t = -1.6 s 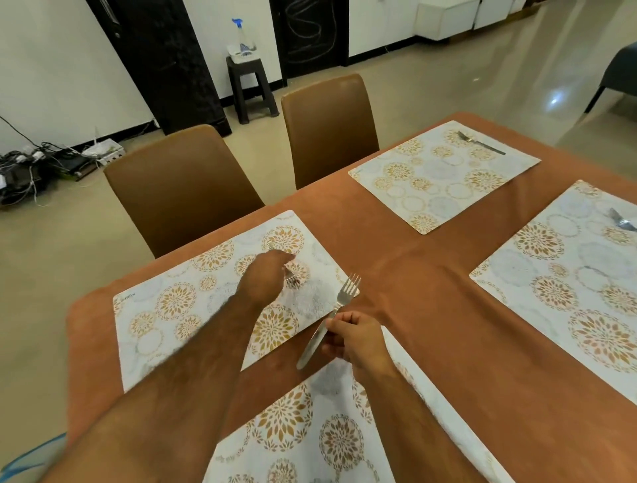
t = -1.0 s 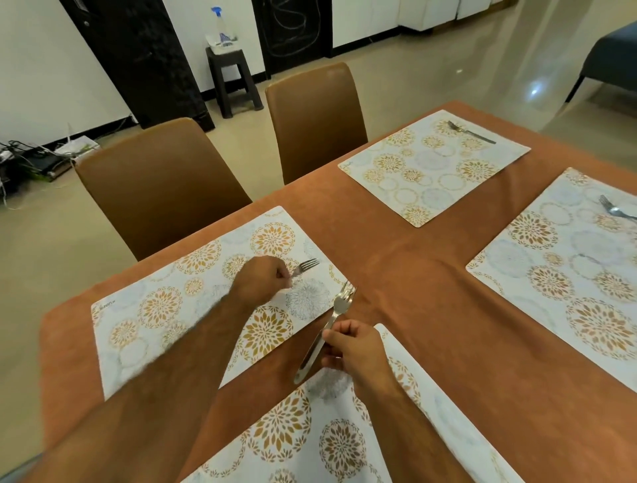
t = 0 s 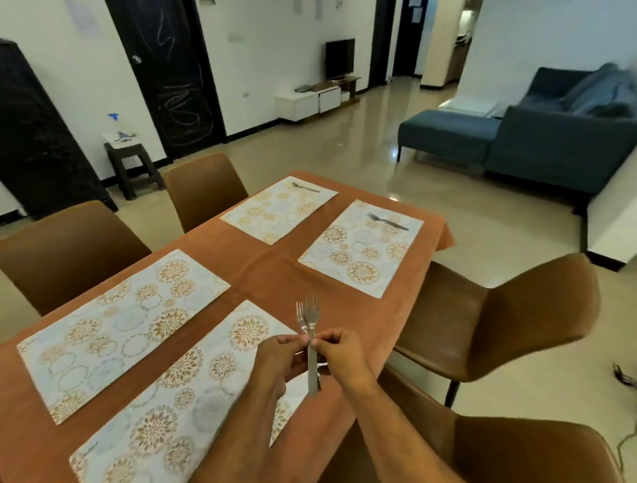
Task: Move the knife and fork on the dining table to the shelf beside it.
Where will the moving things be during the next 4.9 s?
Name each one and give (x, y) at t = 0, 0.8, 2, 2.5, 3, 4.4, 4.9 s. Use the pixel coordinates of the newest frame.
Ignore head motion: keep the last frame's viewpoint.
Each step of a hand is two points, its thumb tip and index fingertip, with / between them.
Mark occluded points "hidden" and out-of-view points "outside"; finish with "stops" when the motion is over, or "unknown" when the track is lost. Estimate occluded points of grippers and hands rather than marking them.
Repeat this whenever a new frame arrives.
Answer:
silver fork: (313, 349) (518, 396) (550, 254) (504, 234) (457, 231) (398, 210) (352, 197)
silver fork: (388, 222) (388, 222) (388, 222) (388, 222) (388, 222) (396, 209) hidden
left hand: (306, 341)/(309, 342) (510, 382)/(507, 377) (546, 243)/(550, 244) (499, 227)/(497, 227) (451, 226)/(449, 225) (392, 213)/(395, 203) (347, 197)/(347, 192)
right hand: (313, 342)/(308, 348) (525, 394)/(514, 395) (560, 233)/(562, 238) (496, 212)/(502, 213) (435, 213)/(439, 211) (393, 210)/(397, 209) (348, 187)/(352, 186)

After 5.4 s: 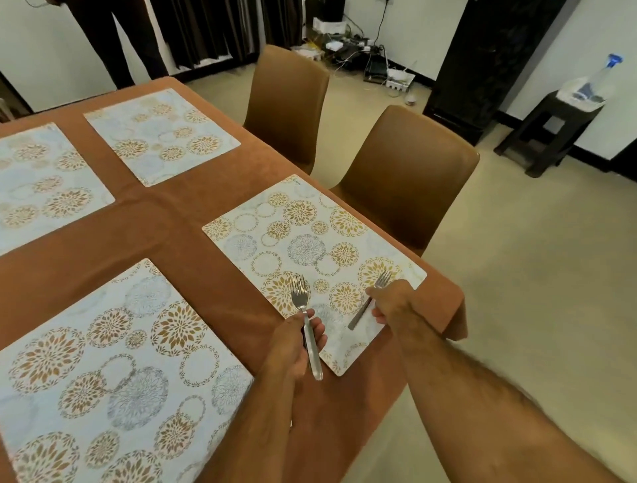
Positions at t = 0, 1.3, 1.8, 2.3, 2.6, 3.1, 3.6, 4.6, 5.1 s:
silver fork: (308, 329) outside hidden hidden hidden outside outside outside outside
left hand: (305, 315)/(315, 316) outside unknown
right hand: (371, 293)/(378, 302) outside unknown

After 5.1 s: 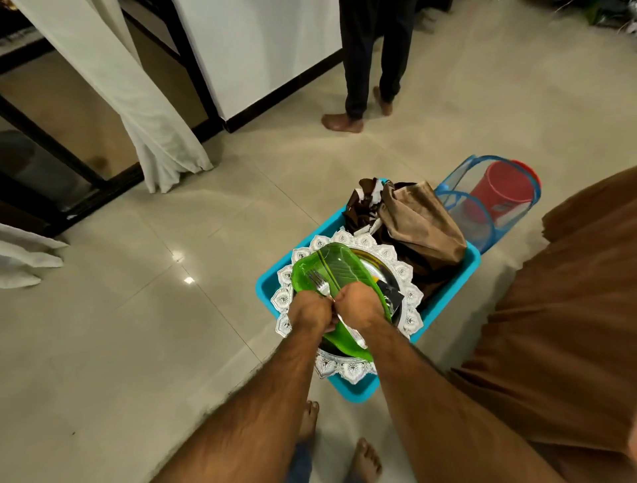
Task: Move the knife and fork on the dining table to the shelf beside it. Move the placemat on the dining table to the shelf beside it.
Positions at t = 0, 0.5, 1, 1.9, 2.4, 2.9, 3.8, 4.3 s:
silver fork: (336, 310) (335, 309) (356, 322) hidden hidden hidden hidden hidden
left hand: (329, 302)/(333, 310) (334, 309)/(323, 311) (563, 332)/(553, 353) outside unknown
right hand: (339, 301)/(339, 311) (345, 301)/(345, 308) (597, 358)/(587, 370) outside outside outside outside outside

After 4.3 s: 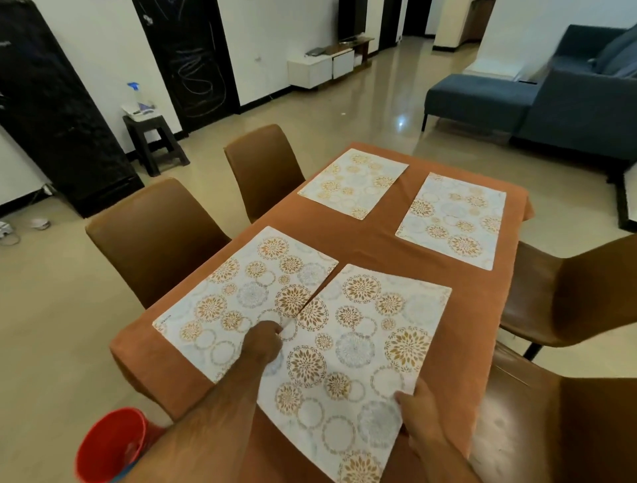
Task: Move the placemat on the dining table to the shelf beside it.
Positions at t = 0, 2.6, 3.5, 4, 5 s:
white floral placemat: (348, 364) (276, 322) (466, 354) outside outside
left hand: (275, 339)/(278, 330) (234, 313)/(235, 312) (409, 339)/(407, 323) (576, 348)/(568, 327) outside
right hand: (395, 401)/(394, 379) (326, 331)/(321, 316) (562, 387)/(553, 360) outside outside

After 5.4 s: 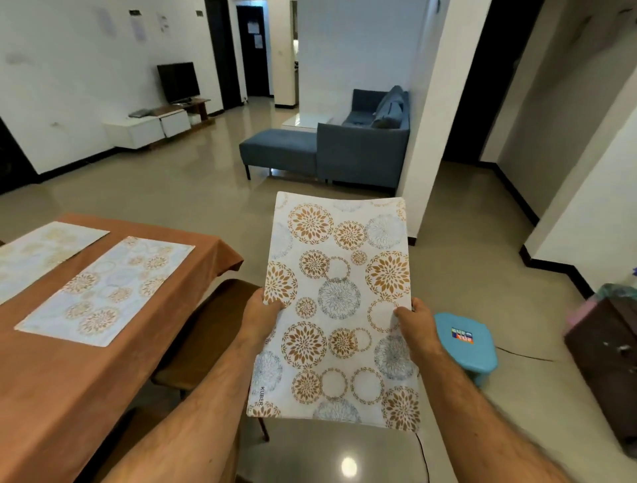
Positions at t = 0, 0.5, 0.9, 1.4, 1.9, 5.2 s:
white floral placemat: (336, 309) (334, 232) (320, 203) (286, 176) (256, 169) (111, 257)
left hand: (282, 302)/(283, 296) (297, 232)/(293, 226) (291, 208)/(287, 204) (260, 184)/(259, 180) (240, 180)/(237, 172) (141, 263)/(135, 260)
right hand: (398, 313)/(395, 304) (375, 228)/(370, 221) (350, 195)/(345, 192) (307, 168)/(304, 163) (266, 157)/(261, 154) (71, 251)/(69, 258)

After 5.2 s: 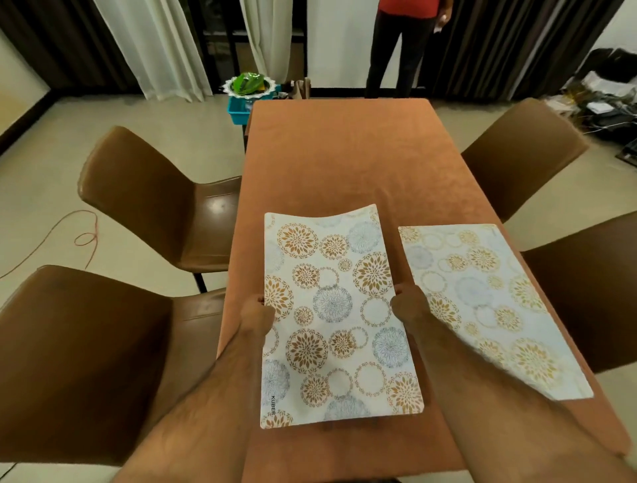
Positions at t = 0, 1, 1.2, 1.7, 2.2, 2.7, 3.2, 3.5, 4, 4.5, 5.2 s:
white floral placemat: (333, 314) (494, 318) (491, 313) (489, 315) (493, 309) (435, 268) (158, 379) outside outside outside outside
left hand: (268, 310)/(275, 307) (437, 312)/(430, 303) (435, 313)/(429, 303) (438, 311)/(433, 313) (434, 301)/(429, 291) (372, 274)/(364, 267) outside unknown
right hand: (399, 302)/(394, 297) (554, 301)/(539, 298) (547, 302)/(537, 300) (537, 311)/(537, 309) (546, 297)/(537, 290) (485, 239)/(473, 235) (259, 295)/(246, 290) outside outside outside outside

